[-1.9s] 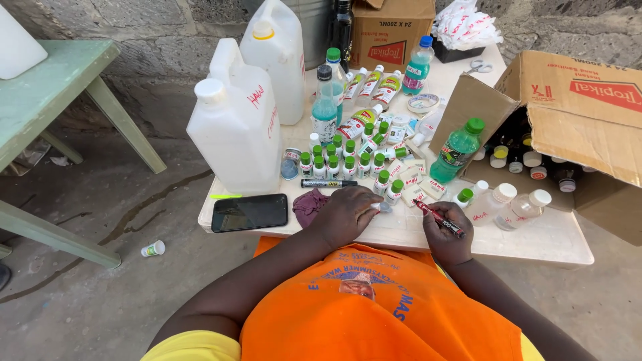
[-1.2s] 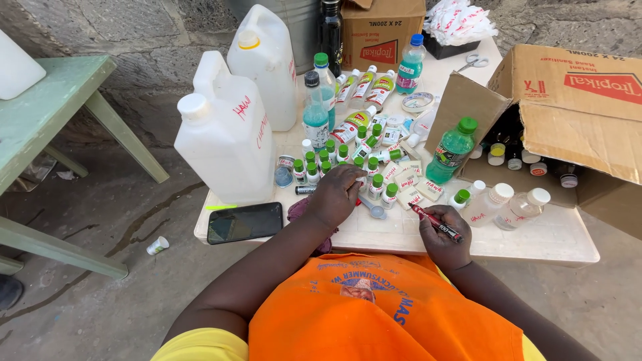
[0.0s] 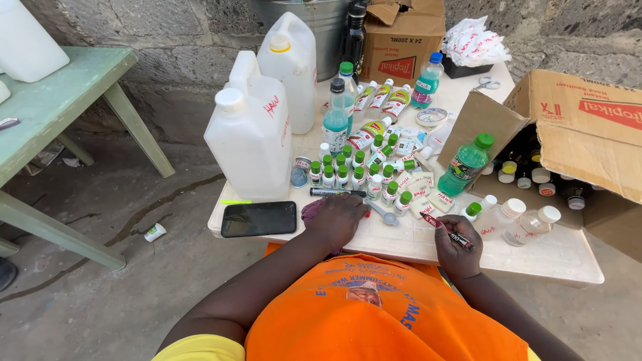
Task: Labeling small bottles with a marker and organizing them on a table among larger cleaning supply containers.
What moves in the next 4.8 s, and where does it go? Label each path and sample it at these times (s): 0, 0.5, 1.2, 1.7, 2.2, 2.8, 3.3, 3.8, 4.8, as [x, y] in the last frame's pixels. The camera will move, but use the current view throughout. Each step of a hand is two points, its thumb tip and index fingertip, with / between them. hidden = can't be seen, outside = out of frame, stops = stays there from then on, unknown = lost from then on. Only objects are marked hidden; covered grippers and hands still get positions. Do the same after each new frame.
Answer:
red marker pen: [446, 232] [426, 235] [394, 224] [384, 216] [359, 200] stops
small green-capped bottle: [402, 164] [402, 164] [402, 164] [402, 164] [402, 164] [392, 143] [386, 146] [390, 145] [386, 163]
left hand: [358, 214]/[364, 214] [358, 212]/[363, 208] [363, 216]/[366, 209] [359, 214]/[364, 206] [355, 207]/[357, 198] [350, 203]/[351, 193] stops
right hand: [442, 222]/[440, 221] [418, 228]/[421, 225] [394, 221]/[388, 219] [377, 213]/[374, 213] [387, 214]/[388, 198] [389, 141]/[395, 140] [382, 151]/[385, 155] [393, 147]/[390, 147] [392, 161]/[389, 153]

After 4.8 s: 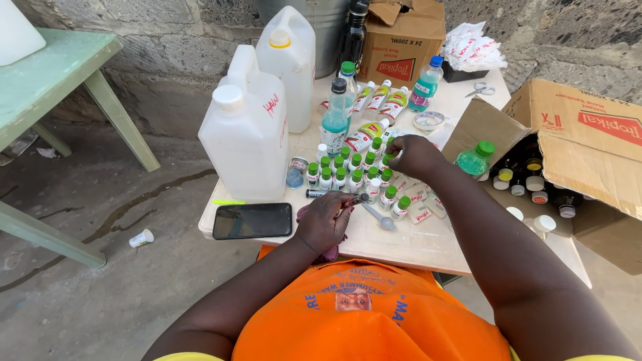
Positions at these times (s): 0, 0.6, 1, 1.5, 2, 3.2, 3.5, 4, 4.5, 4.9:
red marker pen: [355, 202] [357, 201] [382, 213] [382, 215] [383, 214] [382, 217] [382, 215] [380, 217] [374, 224] [386, 228]
left hand: [350, 207]/[353, 198] [352, 206]/[353, 197] [354, 212]/[359, 202] [358, 216]/[360, 204] [358, 212]/[359, 210] [353, 215]/[340, 227] [352, 208]/[360, 202] [355, 218]/[359, 211] [351, 217]/[358, 209] [359, 220]/[367, 217]
right hand: [392, 162]/[388, 154] [431, 181]/[429, 186] [413, 216]/[417, 211] [416, 214]/[418, 214] [419, 211]/[418, 210] [430, 217]/[427, 235] [418, 216]/[425, 209] [402, 223]/[410, 220] [394, 235]/[406, 225] [395, 241]/[401, 231]

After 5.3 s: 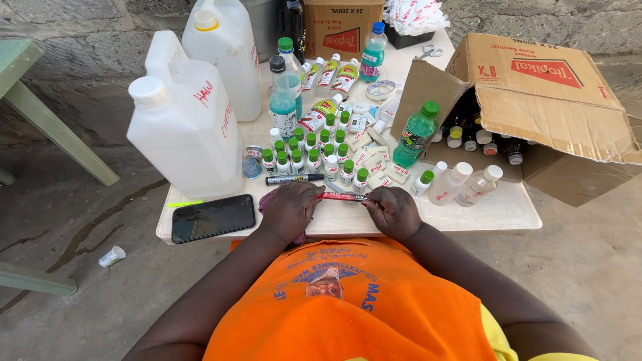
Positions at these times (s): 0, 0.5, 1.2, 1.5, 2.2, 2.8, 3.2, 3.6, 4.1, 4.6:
red marker pen: [344, 198] [348, 206] [325, 174] [318, 174] [313, 172] [314, 174] [318, 183] [337, 196] [383, 208] [380, 192]
red marker cap: [322, 196] [329, 200] [305, 186] [303, 187] [300, 184] [301, 187] [304, 189] [317, 200] hidden hidden
small green-capped bottle: [422, 183] [422, 183] [423, 185] [405, 191] [322, 188] stops
left hand: [316, 198]/[322, 191] [322, 200]/[328, 194] [307, 193]/[307, 180] [307, 189]/[306, 181] [305, 188]/[303, 179] [305, 190]/[304, 180] [304, 193]/[310, 181] [318, 203]/[322, 188] [328, 210]/[315, 183] [335, 198]/[322, 190]
right hand: [365, 200]/[369, 195] [369, 210]/[370, 209] [438, 181]/[428, 176] [408, 194]/[406, 185] [350, 179]/[348, 171] [433, 163]/[432, 168] [367, 203]/[362, 193] [335, 209]/[348, 196] [377, 192]/[376, 218] [363, 185]/[358, 181]

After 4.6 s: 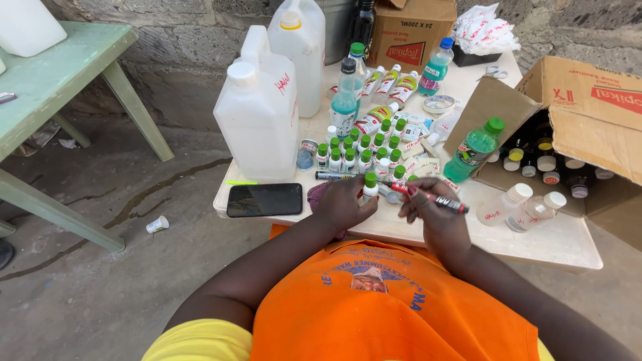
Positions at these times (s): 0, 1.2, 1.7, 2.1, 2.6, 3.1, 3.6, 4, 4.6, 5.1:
red marker pen: [428, 198] [403, 225] [404, 226] [402, 222] [404, 224] [406, 221] [406, 220] [406, 218] [426, 215] [425, 203]
small green-capped bottle: [370, 188] [365, 199] [365, 199] [365, 200] [365, 200] [366, 200] [365, 200] [366, 200] [368, 199] [363, 184]
left hand: [380, 198]/[368, 190] [373, 211]/[363, 203] [373, 211]/[363, 202] [374, 212]/[364, 203] [373, 211]/[364, 203] [374, 211]/[364, 203] [374, 211]/[367, 201] [374, 211]/[368, 200] [376, 209]/[370, 196] [367, 190]/[357, 181]
right hand: [412, 189]/[407, 184] [385, 219]/[389, 213] [387, 220]/[391, 213] [387, 216]/[390, 211] [389, 217]/[392, 212] [392, 215]/[394, 210] [392, 213]/[395, 207] [392, 211]/[395, 207] [412, 201]/[411, 197] [416, 208]/[415, 188]

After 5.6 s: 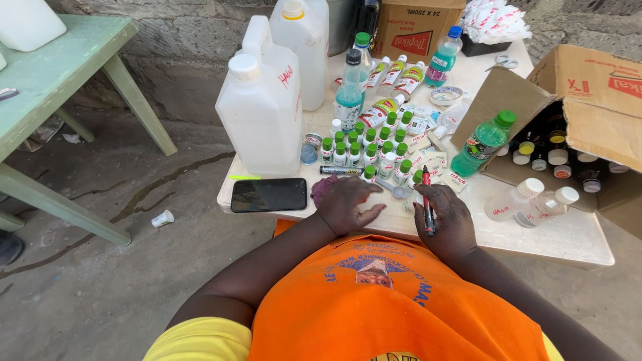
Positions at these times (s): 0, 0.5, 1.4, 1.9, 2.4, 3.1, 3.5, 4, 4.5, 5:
red marker pen: [427, 201] [405, 198] [415, 219] [414, 217] [415, 216] [415, 215] [418, 216] [419, 214] [420, 216] [421, 208]
small white-capped bottle: [412, 202] [375, 199] [379, 188] [378, 187] [378, 189] [378, 188] [378, 188] [377, 189] [376, 190] [388, 204]
right hand: [418, 203]/[415, 188] [386, 202]/[390, 183] [399, 212]/[404, 205] [402, 212]/[405, 204] [402, 210]/[405, 202] [405, 209]/[406, 203] [407, 208]/[408, 202] [405, 207]/[408, 202] [407, 208]/[408, 202] [405, 206]/[408, 192]

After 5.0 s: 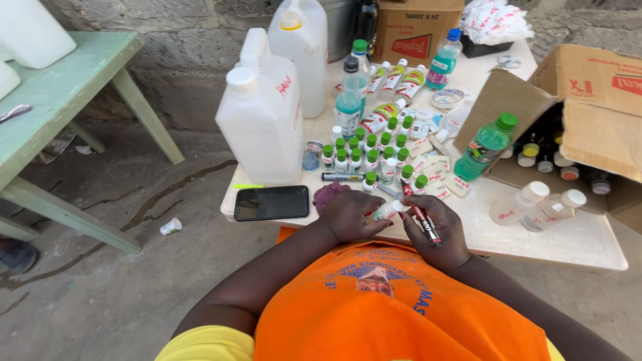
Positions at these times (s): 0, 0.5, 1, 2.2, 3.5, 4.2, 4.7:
red marker pen: [421, 214] [405, 196] [405, 196] [454, 215] stops
red marker cap: hidden [363, 201] hidden hidden [337, 113] [350, 121] [359, 125]
small white-capped bottle: [388, 210] [384, 198] [378, 192] stops
small white-capped bottle: [337, 134] [337, 134] [337, 134] hidden [357, 117] [379, 133] [393, 132]
left hand: [390, 223]/[384, 205] [379, 214]/[379, 188] [358, 192]/[367, 187] [338, 128]/[324, 126] [351, 113]/[350, 107] [379, 123]/[360, 126] [391, 125]/[378, 121]
right hand: [405, 212]/[407, 198] [391, 197]/[392, 183] [393, 200]/[396, 183] [441, 217]/[448, 201] stops

